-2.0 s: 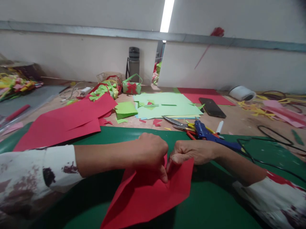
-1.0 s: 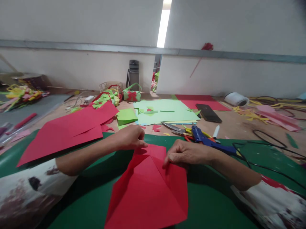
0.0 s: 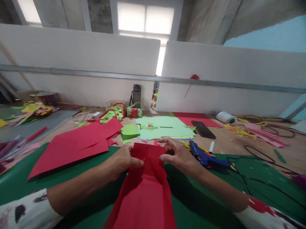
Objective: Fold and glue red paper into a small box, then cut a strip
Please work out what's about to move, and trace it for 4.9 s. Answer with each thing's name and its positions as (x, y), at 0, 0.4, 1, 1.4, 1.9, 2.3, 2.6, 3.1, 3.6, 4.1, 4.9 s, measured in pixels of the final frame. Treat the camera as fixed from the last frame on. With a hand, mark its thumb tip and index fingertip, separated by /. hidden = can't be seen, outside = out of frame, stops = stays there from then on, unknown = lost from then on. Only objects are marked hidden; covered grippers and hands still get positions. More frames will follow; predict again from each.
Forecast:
creased red paper sheet: (145, 191) (151, 193) (157, 197) (155, 199) (151, 199) (157, 194) (158, 195) (153, 197) (158, 196) (158, 203) (152, 215)
left hand: (148, 165)/(150, 151) (146, 161)/(149, 155) (147, 167)/(151, 160) (149, 167)/(151, 158) (149, 169)/(151, 161) (150, 169)/(153, 159) (148, 170)/(154, 161) (149, 172)/(154, 168) (146, 174)/(153, 169) (146, 177)/(149, 172) (145, 181)/(151, 183)
right hand: (161, 158)/(157, 144) (153, 160)/(158, 138) (156, 169)/(150, 164) (155, 171)/(150, 165) (154, 172)/(148, 167) (156, 170)/(151, 167) (159, 170)/(158, 175) (157, 172)/(158, 177) (161, 169)/(160, 175) (170, 178)/(167, 176) (154, 179)/(160, 180)

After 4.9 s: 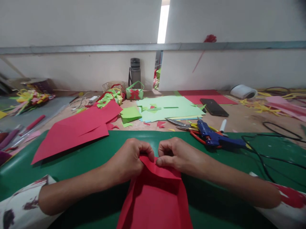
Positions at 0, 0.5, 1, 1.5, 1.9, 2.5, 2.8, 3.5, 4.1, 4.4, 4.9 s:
creased red paper sheet: (155, 197) (154, 200) (156, 203) (156, 199) (155, 198) (161, 200) (159, 201) (161, 203) (165, 205) (171, 205) (171, 202)
left hand: (148, 164)/(154, 166) (152, 168)/(158, 174) (151, 169)/(159, 167) (139, 165)/(153, 158) (134, 164)/(151, 160) (136, 162)/(149, 160) (138, 164)/(150, 161) (143, 162)/(152, 161) (141, 166)/(147, 170) (137, 165)/(138, 172) (133, 160)/(137, 166)
right hand: (157, 162)/(164, 164) (163, 166)/(163, 164) (161, 165)/(162, 166) (162, 162)/(157, 166) (164, 161)/(160, 167) (162, 161)/(149, 169) (164, 164)/(157, 174) (167, 168)/(161, 177) (157, 165)/(157, 172) (156, 162)/(150, 169) (154, 156)/(152, 162)

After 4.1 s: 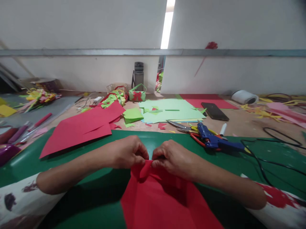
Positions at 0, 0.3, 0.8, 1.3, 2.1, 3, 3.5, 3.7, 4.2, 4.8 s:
creased red paper sheet: (164, 201) (170, 201) (170, 198) (166, 193) (156, 182) (150, 178) (149, 177) (150, 178) (152, 179) (152, 179)
left hand: (142, 164)/(147, 168) (138, 162)/(139, 169) (134, 157)/(139, 163) (139, 155)/(147, 160) (144, 152)/(160, 148) (150, 144)/(145, 152) (145, 146)/(138, 155) (144, 145)/(139, 153) (152, 146)/(145, 154) (154, 144)/(144, 154)
right hand: (157, 164)/(156, 170) (156, 161)/(151, 167) (154, 155)/(153, 161) (152, 149)/(149, 155) (156, 145)/(155, 149) (167, 143)/(166, 150) (167, 141)/(167, 149) (164, 143)/(162, 148) (168, 144)/(165, 153) (167, 143)/(168, 154)

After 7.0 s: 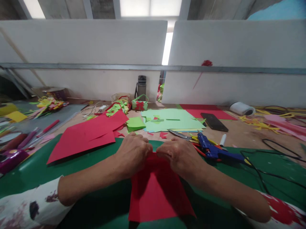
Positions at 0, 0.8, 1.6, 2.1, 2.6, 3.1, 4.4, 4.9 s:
creased red paper sheet: (158, 190) (156, 189) (159, 167) (161, 169) (160, 166) (161, 168) (162, 176) (165, 177)
left hand: (146, 151)/(145, 158) (137, 155)/(140, 160) (145, 139)/(148, 144) (147, 141)/(152, 144) (147, 141)/(150, 141) (144, 141)/(151, 144) (145, 146)/(150, 151) (144, 147)/(147, 151)
right hand: (162, 150)/(165, 162) (166, 151)/(169, 161) (165, 138)/(167, 147) (164, 138)/(164, 147) (164, 135)/(169, 145) (167, 135)/(169, 146) (160, 145)/(159, 152) (166, 144)/(162, 151)

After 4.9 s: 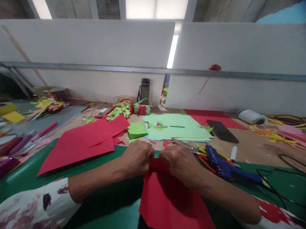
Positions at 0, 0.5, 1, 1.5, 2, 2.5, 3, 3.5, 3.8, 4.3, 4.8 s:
creased red paper sheet: (170, 199) (165, 199) (164, 194) (164, 200) (165, 193) (167, 201) (159, 197) (157, 197) (159, 196) stops
left hand: (146, 160)/(149, 164) (148, 159)/(153, 164) (143, 157)/(148, 162) (150, 160)/(157, 165) (145, 156)/(151, 159) (154, 161)/(157, 165) (146, 159)/(148, 163) (147, 158)/(147, 165) (149, 158)/(147, 165) (155, 157)/(154, 165) (147, 158)/(150, 165)
right hand: (170, 158)/(166, 166) (162, 157)/(159, 162) (171, 156)/(170, 164) (166, 159)/(166, 166) (169, 155)/(169, 164) (164, 159)/(162, 165) (170, 161)/(169, 167) (171, 172)/(168, 162) (171, 163)/(171, 165) (169, 159)/(170, 168) (168, 157)/(169, 167)

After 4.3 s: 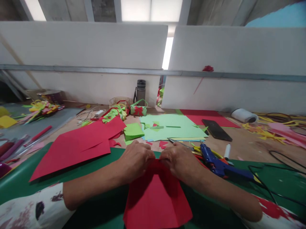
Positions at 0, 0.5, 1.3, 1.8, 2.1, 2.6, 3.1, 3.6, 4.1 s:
creased red paper sheet: (156, 197) (155, 196) (158, 197) (153, 164) (151, 160) (154, 149) (156, 147) (154, 157) (155, 155)
left hand: (150, 158)/(150, 165) (142, 159)/(145, 165) (145, 161)/(148, 165) (143, 158)/(143, 159) (142, 160)/(144, 155) (135, 151)/(144, 154) (135, 160)/(148, 164) (148, 187)/(156, 180) (148, 184)/(149, 184)
right hand: (165, 159)/(166, 168) (164, 157)/(165, 167) (164, 158)/(159, 164) (172, 137)/(163, 140) (173, 143)/(159, 148) (181, 170)/(176, 145) (163, 176)/(157, 168) (164, 180)/(158, 174) (168, 176)/(161, 174)

